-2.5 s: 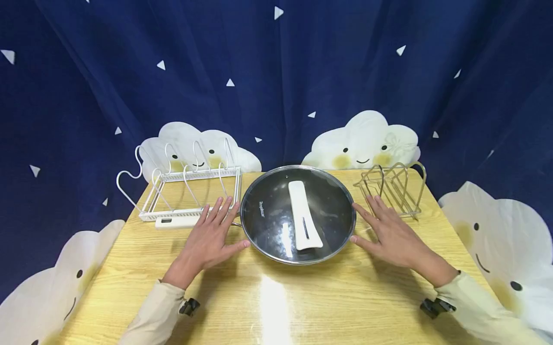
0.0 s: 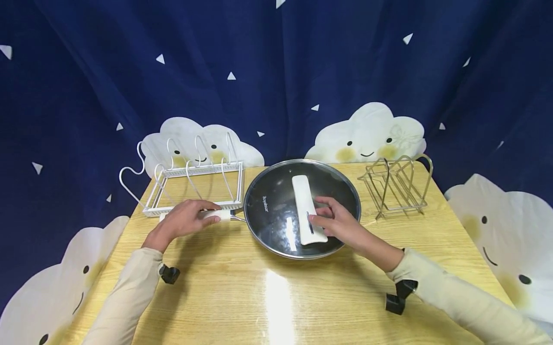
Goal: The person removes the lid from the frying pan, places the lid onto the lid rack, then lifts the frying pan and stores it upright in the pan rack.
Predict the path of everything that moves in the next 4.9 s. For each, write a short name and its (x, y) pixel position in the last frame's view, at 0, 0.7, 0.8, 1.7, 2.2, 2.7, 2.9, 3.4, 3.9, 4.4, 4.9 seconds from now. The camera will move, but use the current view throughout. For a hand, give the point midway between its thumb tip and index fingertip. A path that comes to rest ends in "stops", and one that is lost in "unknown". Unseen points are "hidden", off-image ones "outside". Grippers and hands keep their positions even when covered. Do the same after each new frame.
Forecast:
glass lid with white handle: (302, 209) (303, 208) (302, 208) (302, 208) (303, 208) (309, 201) (314, 197) (334, 184) (372, 168) (404, 156) (443, 145)
left hand: (223, 214) (223, 215) (223, 215) (222, 215) (223, 215) (222, 212) (223, 205) (249, 193) (274, 174) (295, 162) (313, 154)
right hand: (314, 207) (304, 219) (302, 220) (301, 217) (303, 216) (309, 214) (315, 213) (335, 205) (367, 192) (395, 183) (423, 177)

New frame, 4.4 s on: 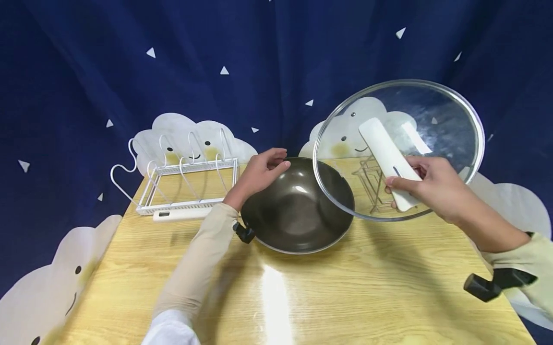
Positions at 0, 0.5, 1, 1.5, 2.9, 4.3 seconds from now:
glass lid with white handle: (398, 150) (436, 139) (459, 130) (474, 121) (467, 133) (431, 142)
left hand: (290, 158) (308, 150) (323, 149) (345, 151) (379, 155) (381, 153)
right hand: (389, 177) (416, 170) (440, 165) (457, 160) (441, 170) (415, 174)

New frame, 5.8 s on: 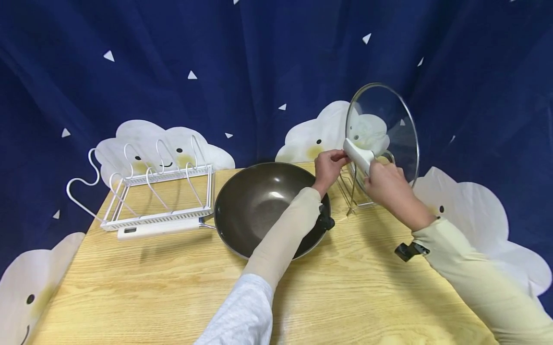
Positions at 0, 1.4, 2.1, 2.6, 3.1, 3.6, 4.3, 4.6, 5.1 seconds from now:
glass lid with white handle: (382, 143) (369, 145) stops
left hand: (353, 156) (345, 158) (319, 161) (298, 165) (253, 177) (221, 196) (190, 220) (188, 220) (185, 221)
right hand: (373, 177) (359, 179) (356, 178) (340, 176) (320, 188) (313, 193) (322, 193) (326, 194) (326, 199)

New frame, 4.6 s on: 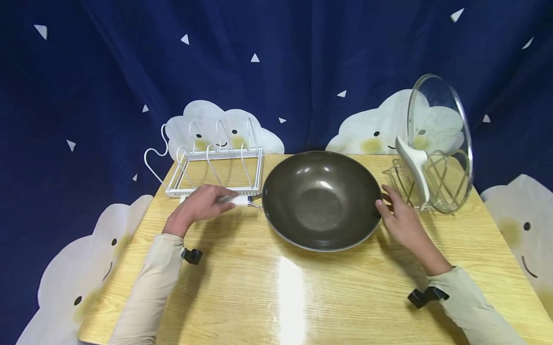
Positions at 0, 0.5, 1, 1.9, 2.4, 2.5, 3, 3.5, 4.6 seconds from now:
black frying pan with white handle: (322, 200) (322, 200) (322, 200) (320, 195) (319, 192) (320, 192) (319, 189) stops
left hand: (239, 200) (236, 201) (236, 201) (237, 205) (238, 210) (238, 211) (241, 214) (243, 219) (245, 224)
right hand: (382, 192) (381, 198) (381, 197) (378, 184) (375, 176) (375, 175) (372, 170) (371, 166) (368, 162)

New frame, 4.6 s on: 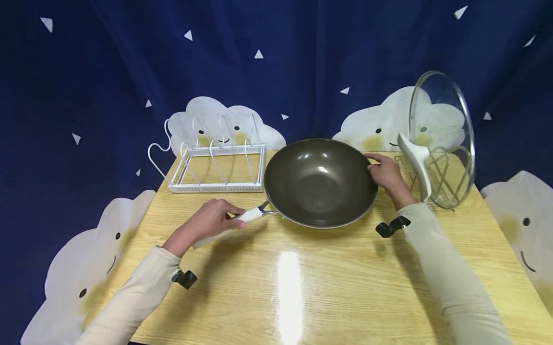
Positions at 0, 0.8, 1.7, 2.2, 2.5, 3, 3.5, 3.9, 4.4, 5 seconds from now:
left hand: (248, 219) (249, 223) (257, 231) (263, 234) (267, 235) (275, 238) (282, 240) (289, 243) (294, 245) (295, 254)
right hand: (369, 159) (368, 158) (363, 154) (359, 151) (358, 149) (356, 146) (353, 144) (349, 140) (352, 134) (337, 141)

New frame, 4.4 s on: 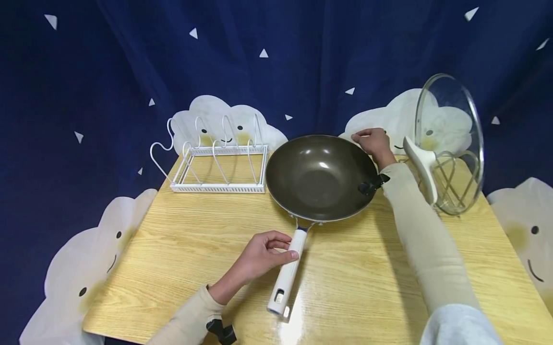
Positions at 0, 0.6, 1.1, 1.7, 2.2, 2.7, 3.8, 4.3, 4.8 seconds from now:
left hand: (296, 248) (297, 257) (300, 266) (311, 268) (319, 268) (321, 270) (325, 286) stops
right hand: (357, 136) (341, 143) (323, 201) (325, 239) (316, 237) (306, 228) (308, 225) (307, 227) (306, 231)

